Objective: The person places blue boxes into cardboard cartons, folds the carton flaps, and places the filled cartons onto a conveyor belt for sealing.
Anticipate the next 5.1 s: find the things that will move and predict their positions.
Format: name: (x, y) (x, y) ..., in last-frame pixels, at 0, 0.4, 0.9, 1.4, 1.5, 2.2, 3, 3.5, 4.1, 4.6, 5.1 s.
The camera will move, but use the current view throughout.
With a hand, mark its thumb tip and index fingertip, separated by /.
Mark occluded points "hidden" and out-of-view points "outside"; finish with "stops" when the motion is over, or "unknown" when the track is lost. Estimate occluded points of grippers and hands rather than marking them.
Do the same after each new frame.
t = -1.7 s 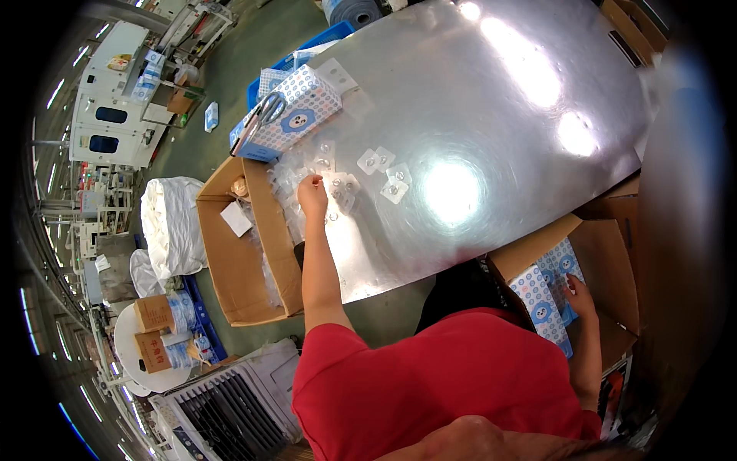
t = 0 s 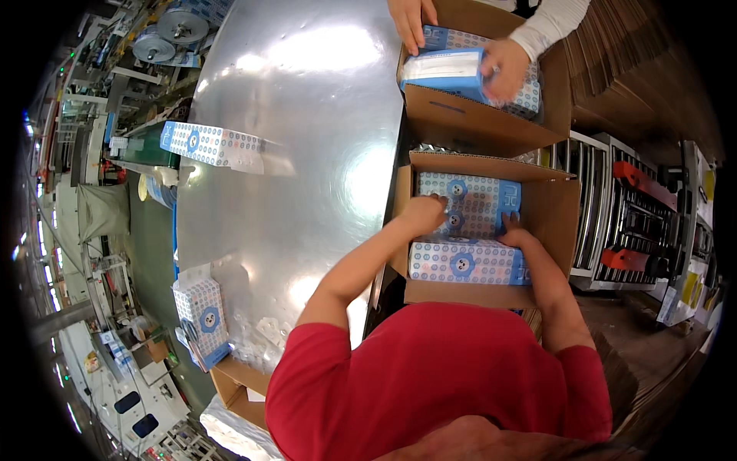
open brown cardboard carton: (486, 230) (486, 230) (486, 230) (486, 230) (486, 230) (486, 230) (486, 230) (486, 230) (486, 230) (504, 228) (528, 230)
blue and white patterned box: (213, 144) (206, 148) (329, 186) (336, 199) (338, 200) (344, 201) (614, 204) (605, 254) (496, 184) (542, 195) (542, 195)
blue and white patterned box: hidden hidden (83, 199) (83, 199) (83, 199) (211, 180) (307, 276) (520, 219) (493, 225) (538, 232) (538, 232)
left hand: (445, 220)/(442, 205) (226, 121)/(210, 119) (341, 259)/(342, 235) (307, 191)/(297, 173) (244, 156)/(219, 163) (294, 239)/(297, 240) (312, 204)/(297, 157) (481, 219)/(506, 184) (470, 217)/(481, 189) (444, 179)/(435, 158) (491, 251)/(502, 215)
right hand: (496, 237)/(504, 210) (468, 217)/(467, 201) (362, 187)/(316, 179) (361, 203)/(316, 184) (362, 204)/(317, 184) (369, 200)/(325, 186) (619, 273)/(614, 217) (614, 290)/(607, 262) (485, 212)/(491, 177) (546, 243)/(572, 211) (537, 276)/(546, 235)

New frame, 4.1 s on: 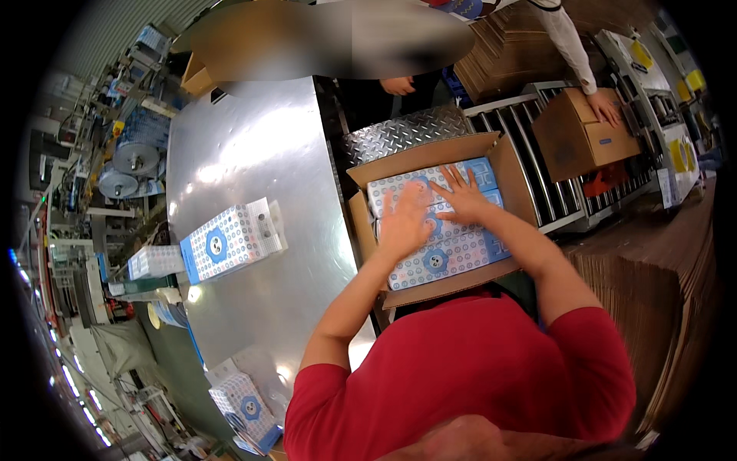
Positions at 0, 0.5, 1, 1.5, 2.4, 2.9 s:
open brown cardboard carton: (440, 221) (458, 220) (481, 209) (476, 204) (577, 130) (601, 110)
blue and white patterned box: (432, 188) (477, 173) (477, 173) (477, 173) hidden hidden
blue and white patterned box: (440, 222) (488, 206) (488, 206) (488, 206) hidden hidden
left hand: (425, 227)/(421, 199) (393, 208)/(378, 194) (461, 246)/(453, 211) (457, 149)/(456, 129) (533, 143)/(509, 130) (532, 187)/(528, 185)
right hand: (439, 216)/(428, 184) (505, 211)/(516, 169) (515, 243)/(508, 204) (510, 214)/(543, 183) (571, 131)/(572, 115) (585, 241)/(587, 230)

